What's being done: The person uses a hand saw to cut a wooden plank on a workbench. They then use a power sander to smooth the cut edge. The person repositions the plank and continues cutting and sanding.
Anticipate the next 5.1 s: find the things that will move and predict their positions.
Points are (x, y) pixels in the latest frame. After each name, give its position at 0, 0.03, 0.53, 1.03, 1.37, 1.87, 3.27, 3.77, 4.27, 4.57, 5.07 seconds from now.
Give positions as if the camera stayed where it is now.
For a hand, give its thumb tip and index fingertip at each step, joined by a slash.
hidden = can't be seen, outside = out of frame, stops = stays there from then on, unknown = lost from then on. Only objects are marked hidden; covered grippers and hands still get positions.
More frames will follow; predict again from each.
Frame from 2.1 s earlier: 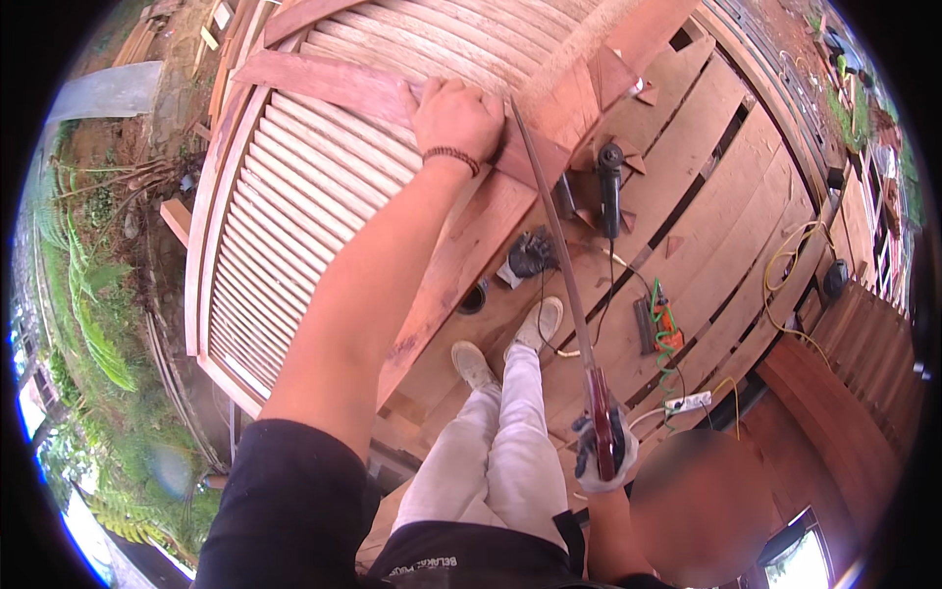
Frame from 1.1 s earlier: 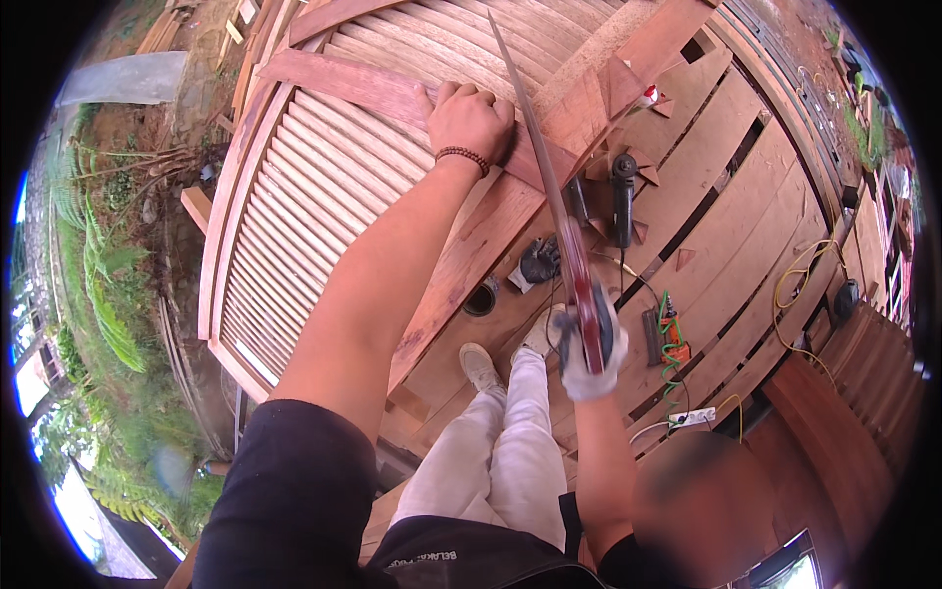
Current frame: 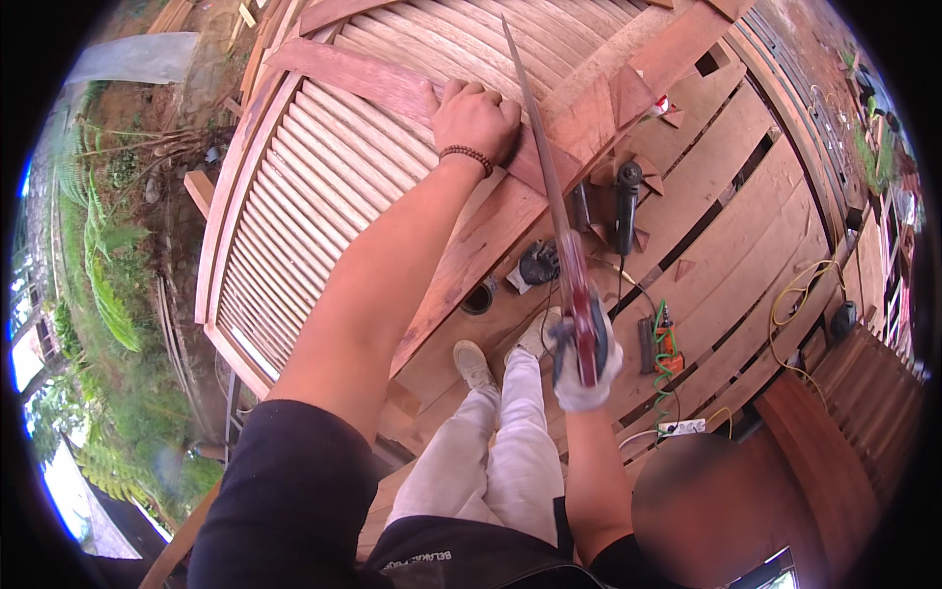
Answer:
hand saw with reddish handle: (558, 209) (561, 233) (569, 283) (553, 194) (550, 187) (565, 285) (470, 172) (435, 199) stops
short reddish mitred wooden plank: (415, 94) (415, 95) (418, 96) (414, 96) (415, 96) (415, 97) (346, 261) (304, 328) (264, 375) (256, 386) (247, 405)
left hand: (504, 99)/(495, 108) (504, 99)/(496, 107) (508, 103)/(499, 111) (506, 99)/(496, 107) (502, 98)/(492, 106) (500, 96)/(492, 104) (393, 359)/(385, 361) (374, 425)/(357, 416) (321, 418)/(310, 420) (300, 421)/(288, 414) (283, 443)/(272, 426)
right hand: (577, 354)/(594, 317) (587, 360)/(590, 328) (601, 375)/(588, 354) (567, 359)/(585, 327) (579, 346)/(586, 313) (591, 376)/(582, 355) (541, 291)/(526, 244) (386, 317)/(369, 278) stops

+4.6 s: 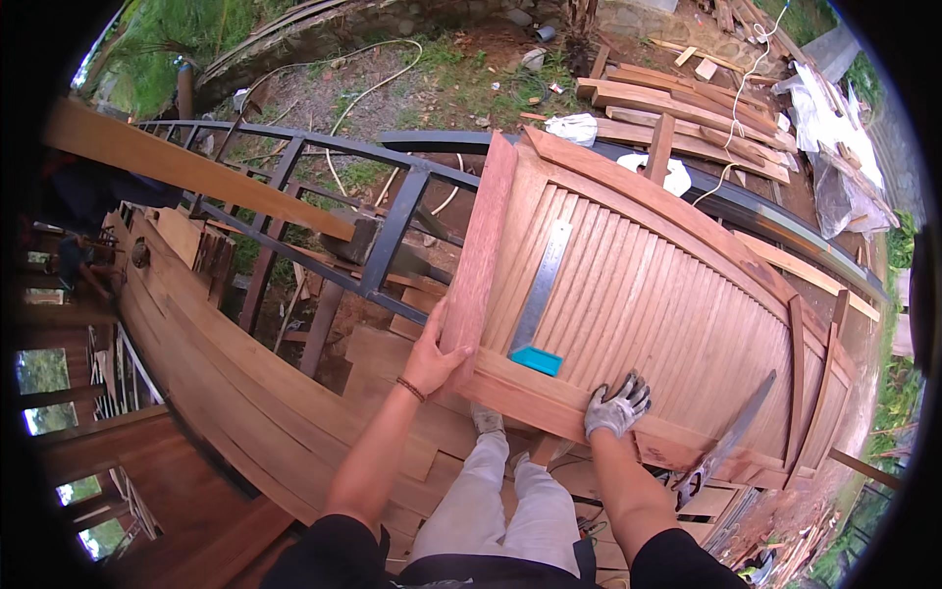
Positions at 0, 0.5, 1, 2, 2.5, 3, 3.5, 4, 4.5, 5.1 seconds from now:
short reddish mitred wooden plank: (478, 253) (491, 275) (512, 274) (489, 98) (480, 238) (478, 248) (479, 243) (482, 256) (481, 249) (481, 245)
left hand: (468, 344)/(451, 311) (465, 356)/(487, 334) (479, 339)/(499, 313) (463, 185)/(440, 191) (484, 284)/(449, 264) (483, 295)/(454, 259) (481, 297)/(451, 260) (474, 279)/(461, 265) (487, 293)/(455, 260) (482, 297)/(453, 269)

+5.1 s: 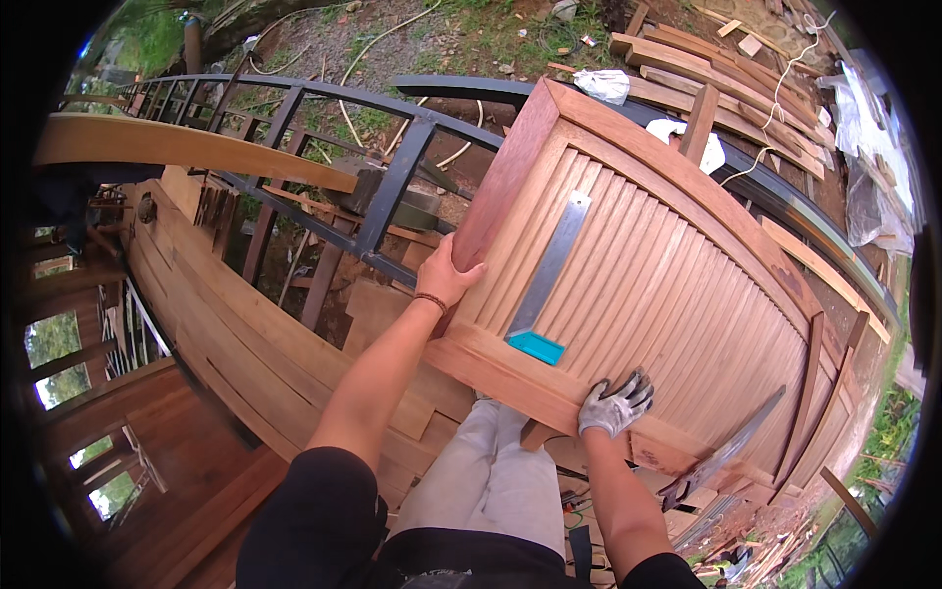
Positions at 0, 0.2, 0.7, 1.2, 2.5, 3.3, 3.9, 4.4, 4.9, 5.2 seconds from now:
short reddish mitred wooden plank: (487, 209) (485, 213) (485, 234) (499, 210) (509, 300) (494, 213) (494, 210) (491, 214) (492, 212) (487, 221)
left hand: (484, 268)/(455, 234) (488, 269)/(457, 231) (489, 264)/(470, 225) (492, 279)/(462, 231) (486, 328)/(462, 289) (508, 231)/(478, 192) (513, 225)/(483, 190) (511, 227)/(480, 189) (511, 230)/(478, 187) (497, 259)/(470, 211)
right hand: (607, 383)/(643, 372) (608, 383)/(645, 371) (620, 383)/(653, 371) (619, 386)/(652, 373) (482, 397)/(487, 392) (582, 374)/(617, 362) stops

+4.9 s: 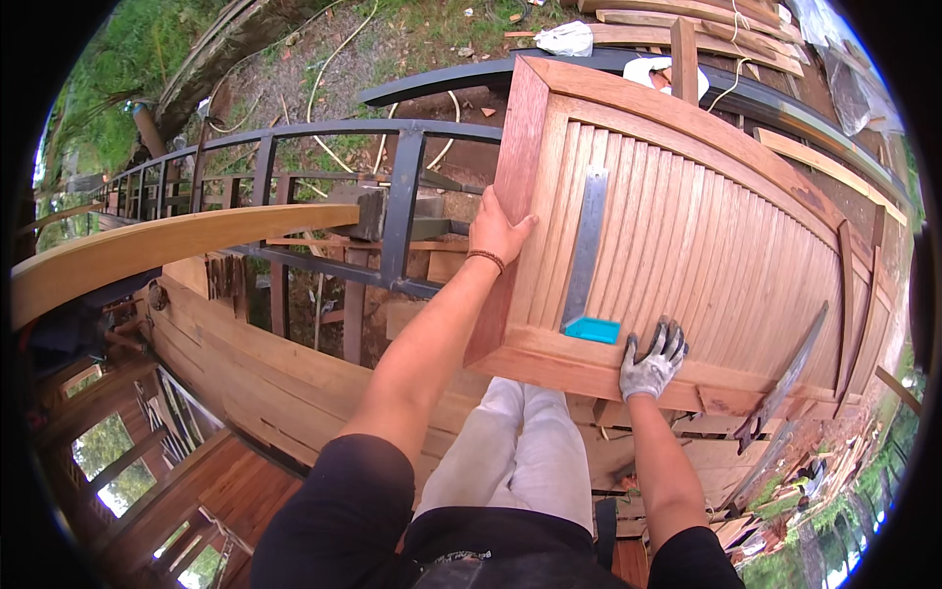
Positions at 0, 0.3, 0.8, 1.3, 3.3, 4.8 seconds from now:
short reddish mitred wooden plank: (509, 206) (507, 217) (507, 226) (509, 222) (537, 218) (522, 195)
left hand: (533, 219)/(487, 184) (528, 252)/(486, 211) (526, 263)/(484, 223) (527, 259)/(485, 223) (563, 177)/(516, 162) (532, 277)/(487, 262)
right hand: (635, 338)/(668, 319) (636, 339)/(668, 318) (640, 336)/(670, 315) (639, 337)/(670, 316) (533, 76)/(572, 67) (507, 130)/(565, 85)

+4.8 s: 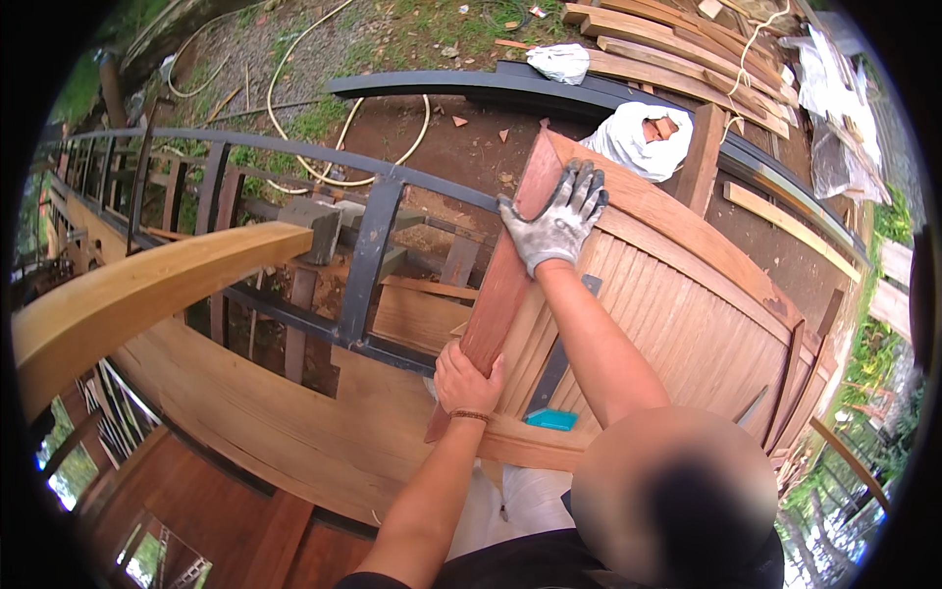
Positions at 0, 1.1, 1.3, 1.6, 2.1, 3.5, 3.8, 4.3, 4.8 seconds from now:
short reddish mitred wooden plank: (503, 280) (495, 263) (492, 283) (486, 312) (475, 313) (482, 305) (483, 318) (484, 319) (490, 302)
steel try square with turquoise handle: (555, 368) (555, 368) (555, 368) (555, 368) (555, 368) (553, 377) (547, 384) (504, 388) (502, 370)
left hand: (498, 357)/(455, 339) (499, 319)/(460, 302) (507, 315)/(462, 298) (513, 307)/(467, 287) (480, 350)/(457, 313) (482, 354)/(453, 317) stops
right hand: (501, 202)/(578, 163) (409, 255)/(413, 240) (465, 250)/(463, 239) (482, 275)/(480, 244) (532, 476)/(547, 462) (545, 405)/(553, 389) (556, 411)/(552, 395) (517, 411)/(524, 393) (494, 386)/(531, 362)

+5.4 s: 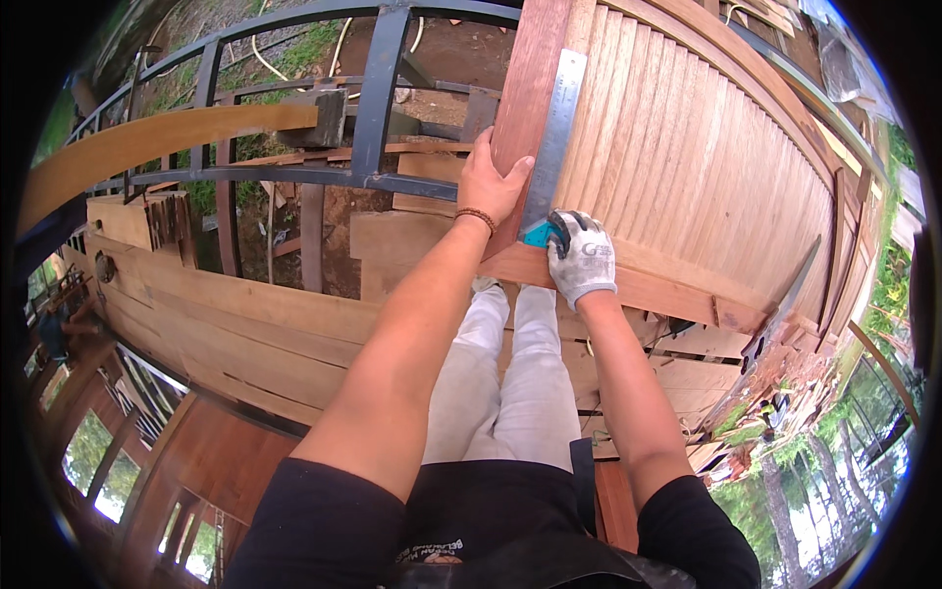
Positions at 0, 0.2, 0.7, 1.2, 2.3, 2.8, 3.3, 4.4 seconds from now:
short reddish mitred wooden plank: (520, 110) (518, 110) (517, 108) (517, 111) (515, 107) (514, 108) (514, 113) (494, 99)
steel try square with turquoise handle: (551, 152) (550, 153) (548, 151) (549, 151) (545, 149) (545, 152) (618, 167) (640, 175)
left hand: (529, 160)/(488, 131) (528, 161)/(486, 130) (525, 161)/(485, 130) (525, 162)/(486, 131) (522, 161)/(484, 130) (523, 160)/(484, 130) (525, 156)/(486, 126) (514, 152)/(463, 124)
right hand: (553, 242)/(554, 215) (551, 238)/(552, 214) (548, 236)/(549, 215) (548, 233)/(549, 216) (545, 232)/(546, 214) (545, 234)/(550, 216) (647, 240)/(649, 233) (746, 329)/(760, 328)

